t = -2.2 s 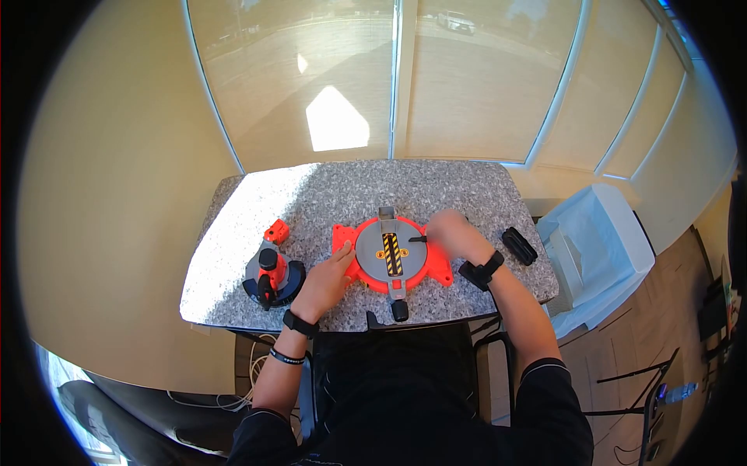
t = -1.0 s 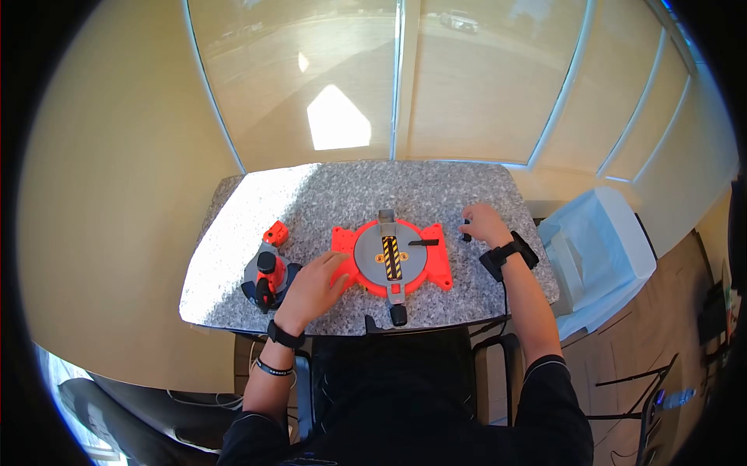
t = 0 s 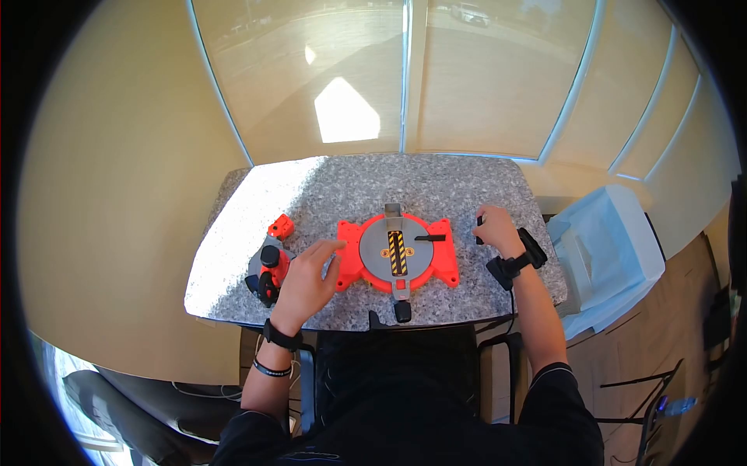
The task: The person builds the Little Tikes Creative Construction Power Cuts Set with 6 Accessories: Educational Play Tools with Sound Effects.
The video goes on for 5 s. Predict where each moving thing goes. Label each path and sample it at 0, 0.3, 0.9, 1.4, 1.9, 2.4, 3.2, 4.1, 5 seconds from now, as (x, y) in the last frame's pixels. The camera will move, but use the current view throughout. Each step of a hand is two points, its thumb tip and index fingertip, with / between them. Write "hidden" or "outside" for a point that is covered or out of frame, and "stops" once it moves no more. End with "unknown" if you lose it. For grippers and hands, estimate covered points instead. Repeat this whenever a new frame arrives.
small black fence piece: (480, 231) (473, 224) (404, 242) (372, 238) (359, 237) stops
left hand: (336, 256)/(342, 242) (344, 252)/(348, 236) (377, 254)/(382, 233) (362, 242)/(366, 234) (344, 233)/(352, 230) (350, 236)/(356, 232) (352, 236)/(357, 234) (353, 245)/(359, 234) (250, 250)/(250, 238)
right hand: (477, 227)/(479, 216) (474, 219)/(478, 208) (419, 237)/(424, 229) (411, 243)/(410, 236) (435, 260)/(437, 250) (433, 264)/(437, 255) stops

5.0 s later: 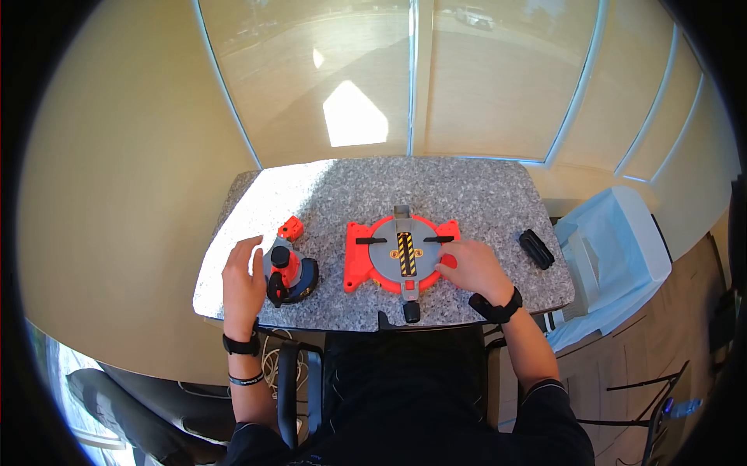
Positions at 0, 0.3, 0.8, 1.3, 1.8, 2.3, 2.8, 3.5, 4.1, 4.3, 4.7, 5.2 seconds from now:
red and black toy saw head: (287, 268) (287, 268) (287, 267) (286, 265) (291, 261) (339, 270) (355, 272) (362, 269) (402, 209) (409, 195) (406, 188) (410, 188)
left hand: (261, 250)/(260, 238) (250, 261)/(248, 262) (263, 262)/(258, 272) (265, 263)/(260, 271) (268, 252)/(261, 253) (317, 249)/(306, 242) (342, 247)/(331, 240) (346, 243)/(336, 226) (343, 231)/(339, 203) (361, 251)/(357, 225) (375, 278)/(375, 255) (376, 284)/(377, 262)
right hand: (439, 265)/(445, 257) (441, 261)/(444, 250) (441, 260)/(444, 249) (442, 260)/(444, 251) (432, 248)/(431, 232) (381, 251)/(362, 209) (390, 244)/(363, 214) (396, 247)/(377, 218) (401, 219)/(404, 184) (404, 206)/(403, 181) (401, 203)/(397, 188) (401, 205)/(399, 192)

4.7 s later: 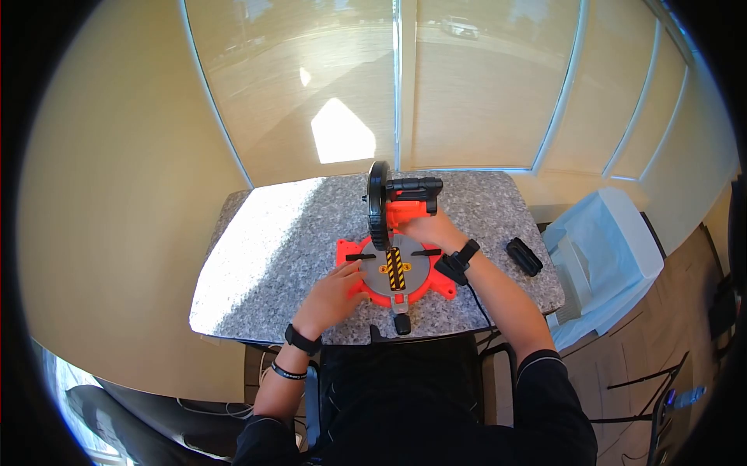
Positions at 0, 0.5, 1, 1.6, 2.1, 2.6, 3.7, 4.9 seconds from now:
red and black toy saw head: (391, 205) (396, 205) (401, 206) (402, 216) (403, 223) (403, 225) (402, 227) (402, 242)
right hand: (387, 219)/(383, 205) (388, 221)/(385, 208) (390, 222)/(387, 213) (391, 229)/(385, 213) (390, 228)/(383, 210) (392, 230)/(385, 214) (453, 188)/(447, 179) (438, 254)/(432, 243)

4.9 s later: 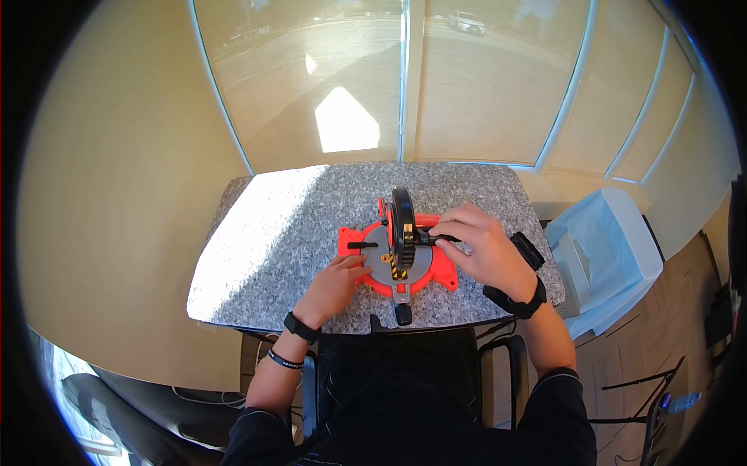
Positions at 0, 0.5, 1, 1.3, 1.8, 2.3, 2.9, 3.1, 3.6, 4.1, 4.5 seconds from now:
red and black toy saw head: (407, 230) (407, 241) (407, 246) (407, 248) (407, 248) (406, 242) (406, 223) (406, 220) (406, 221) (406, 230) (406, 240)
right hand: (444, 243)/(438, 231) (440, 273)/(435, 263) (438, 283)/(434, 274) (437, 285)/(433, 277) (437, 285)/(433, 275) (438, 272)/(434, 261) (442, 228)/(438, 215) (441, 220)/(438, 208) (441, 223)/(439, 211) (441, 242)/(439, 230) (439, 263)/(438, 254)

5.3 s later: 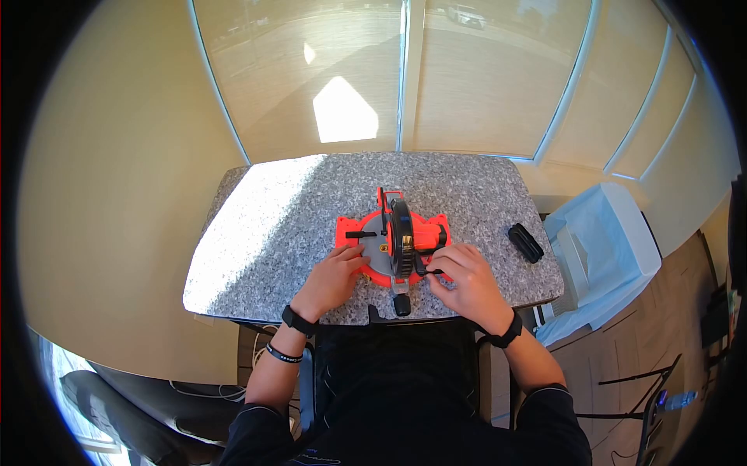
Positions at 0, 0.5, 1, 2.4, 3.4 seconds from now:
red and black toy saw head: (406, 238) (407, 237) (406, 231) (408, 213) (408, 213)
left hand: (354, 272)/(367, 256) (354, 272)/(367, 256) (353, 272)/(367, 256) (352, 274)/(358, 264) (337, 297)/(333, 294)
right hand: (433, 275)/(436, 267) (432, 275)/(434, 264) (438, 263)/(436, 248) (523, 237)/(529, 221) (531, 258)/(537, 252)

